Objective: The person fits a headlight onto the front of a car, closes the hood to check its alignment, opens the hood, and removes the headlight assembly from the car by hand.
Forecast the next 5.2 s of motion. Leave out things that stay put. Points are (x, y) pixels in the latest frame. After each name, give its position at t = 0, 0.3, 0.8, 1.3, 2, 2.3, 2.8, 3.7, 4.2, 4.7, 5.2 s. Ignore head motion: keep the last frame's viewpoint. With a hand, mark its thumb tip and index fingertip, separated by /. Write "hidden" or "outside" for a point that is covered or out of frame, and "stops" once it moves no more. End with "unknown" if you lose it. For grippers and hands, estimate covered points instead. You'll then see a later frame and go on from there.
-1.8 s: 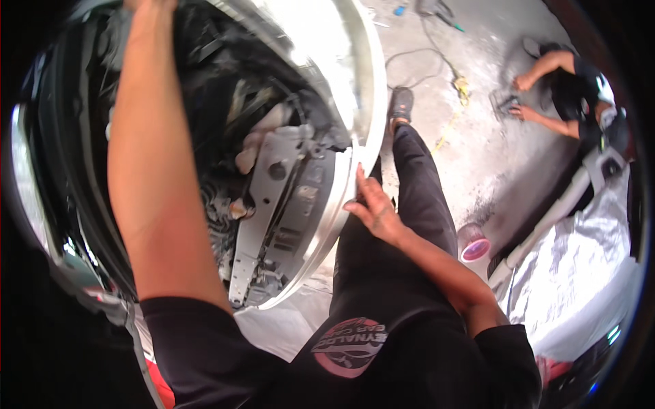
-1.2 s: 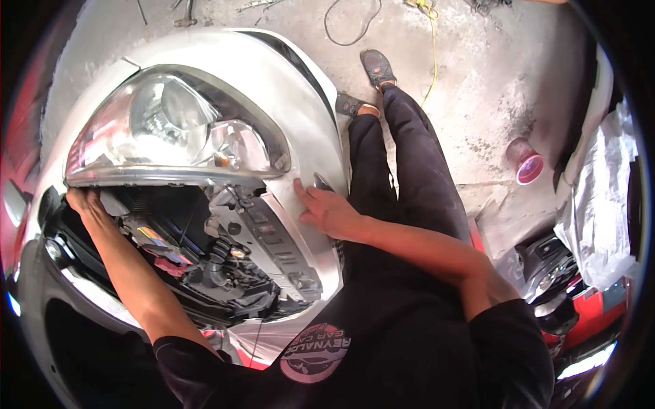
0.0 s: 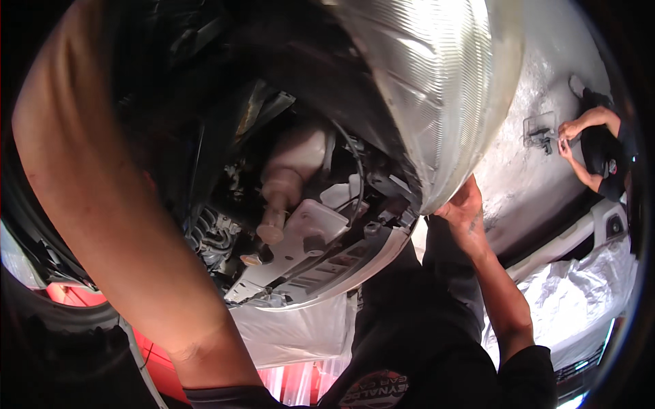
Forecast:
clear headlight assembly: (430, 72) (437, 65) (424, 59) (389, 49) (386, 51) (388, 49) (402, 52) (402, 43) (398, 44) (391, 13) (370, 2)
right hand: (435, 210)/(443, 163) (436, 207)/(447, 164) (426, 198)/(437, 155) (425, 190)/(440, 149) (421, 192)/(436, 143) (419, 193)/(438, 143) (419, 195)/(440, 141) (423, 190)/(443, 128) (418, 192)/(439, 128) (417, 197)/(431, 137) (430, 169)/(431, 140)

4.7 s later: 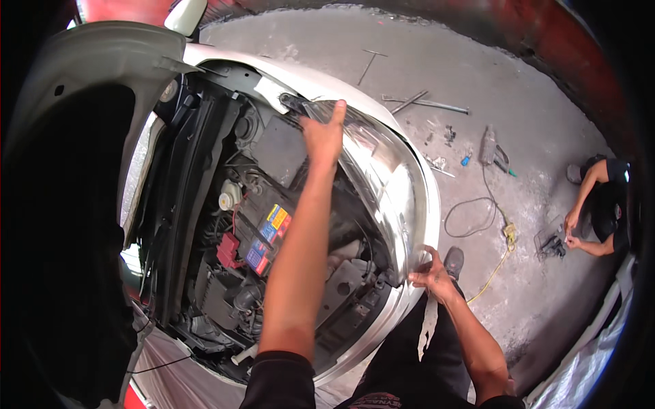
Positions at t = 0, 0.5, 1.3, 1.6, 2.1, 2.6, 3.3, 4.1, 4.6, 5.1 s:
clear headlight assembly: (381, 179) (377, 175) (374, 179) (371, 176) (377, 176) (374, 177) (378, 173) (386, 168) (395, 165) (398, 156)
left hand: (336, 101)/(309, 108) (309, 104)/(321, 122) (300, 104)/(318, 114) (297, 102)/(314, 117) (302, 109)/(316, 123) (304, 125)/(308, 127) (311, 125)/(309, 126) (331, 182)/(328, 177) (340, 177)/(348, 172) (343, 173)/(346, 174)
right hand: (408, 276)/(424, 249) (416, 260)/(426, 252) (413, 172)/(419, 157) (400, 143)/(401, 144) (401, 145)/(405, 151) (398, 148)/(404, 152) (407, 147)/(411, 147) (413, 137)/(412, 146) (420, 137)/(417, 146) (426, 134)/(422, 140)

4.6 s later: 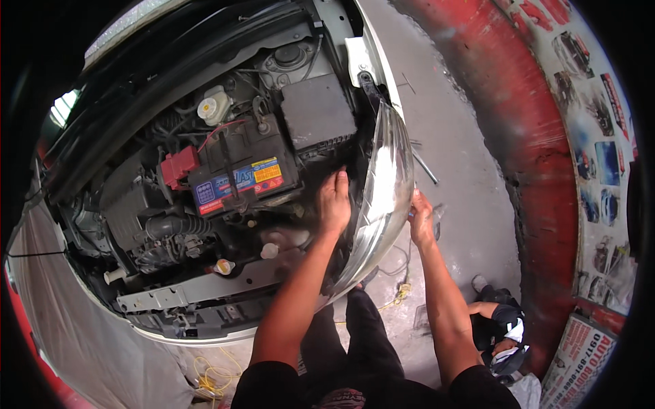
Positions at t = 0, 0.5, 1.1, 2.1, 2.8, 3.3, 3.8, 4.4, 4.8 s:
left hand: (341, 172)/(344, 169) (348, 171)/(340, 169) (353, 192)/(331, 167) (320, 312)/(314, 294) (326, 305)/(317, 291) (326, 298)/(319, 287) (309, 287)/(308, 281) (300, 325)/(299, 313) (281, 317)/(292, 311)
right hand: (419, 189)/(405, 190) (424, 190)/(411, 188) (421, 181)/(406, 183) (423, 183)/(412, 182) (424, 182)/(415, 177) (424, 180)/(414, 179) (420, 181)/(409, 178) stops

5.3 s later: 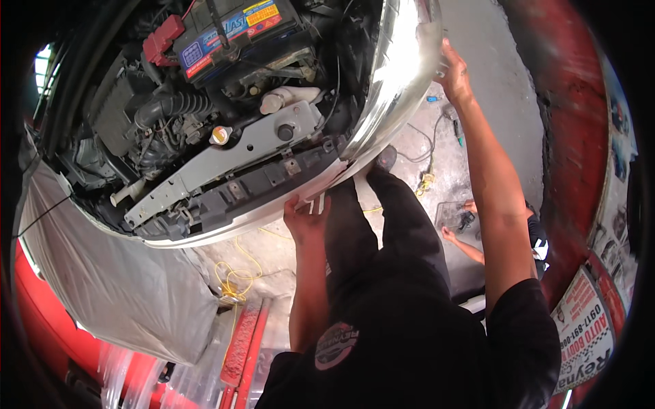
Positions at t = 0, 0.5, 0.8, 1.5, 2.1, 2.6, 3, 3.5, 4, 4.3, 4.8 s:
clear headlight assembly: (401, 61) (373, 61) (380, 54) (339, 42) (330, 46) (321, 38) (338, 45) (338, 47) (344, 42) (378, 51) (372, 45)
left hand: (291, 196)/(299, 191) (359, 127)/(345, 106) (405, 28)/outside outside outside outside outside outside outside outside outside
right hand: (444, 39)/(433, 42) (431, 38)/(419, 44) (409, 41)/(406, 44) (415, 103)/(412, 95) (380, 118)/(370, 118) (377, 112)/(368, 113) (398, 91)/(418, 75) (402, 93)/(421, 76) (390, 118)/(406, 104) (367, 127)/(386, 117) (365, 124)/(389, 114)

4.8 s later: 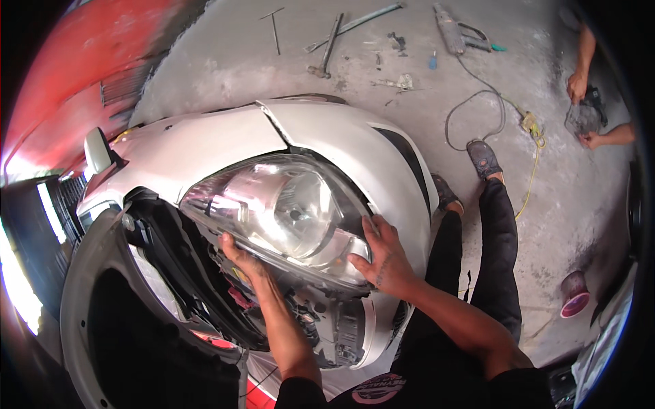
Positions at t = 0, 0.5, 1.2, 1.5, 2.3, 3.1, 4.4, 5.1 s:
clear headlight assembly: (285, 217) (279, 219) (278, 217) (290, 214) (293, 204) (281, 216) (295, 217) (317, 199)
left hand: (222, 236)/(231, 216) (235, 231)/(231, 220) (239, 228)/(234, 217) (237, 227)/(243, 215) (242, 223)/(248, 220) (220, 220)/(199, 215) (251, 192)/(243, 176) (375, 308)/(360, 300)
right hand: (353, 258)/(368, 218) (350, 252)/(372, 198) (348, 243)/(366, 199) (352, 242)/(376, 197) (355, 243)/(374, 186) (338, 247)/(367, 184) (344, 241)/(369, 183) (345, 227)/(366, 174)

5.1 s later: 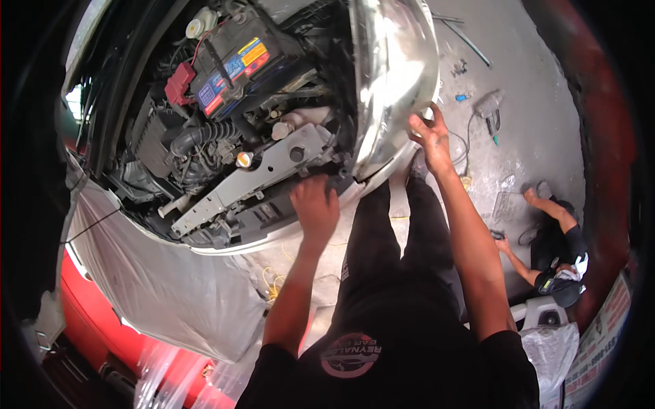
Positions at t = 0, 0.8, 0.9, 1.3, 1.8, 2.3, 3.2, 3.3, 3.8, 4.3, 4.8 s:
clear headlight assembly: (391, 77) (412, 74) (410, 73) (412, 66) (414, 65) (415, 74) (411, 70) (404, 70) (386, 59) (379, 61) (374, 60)
right hand: (412, 116)/(429, 103) (425, 112)/(438, 102) (424, 112)/(437, 102) (426, 111)/(440, 102) (427, 111)/(441, 102) (429, 110)/(440, 100) (427, 113)/(441, 102) (424, 113)/(439, 103) (400, 116)/(427, 105) (392, 115)/(418, 102) (396, 121)/(421, 105)

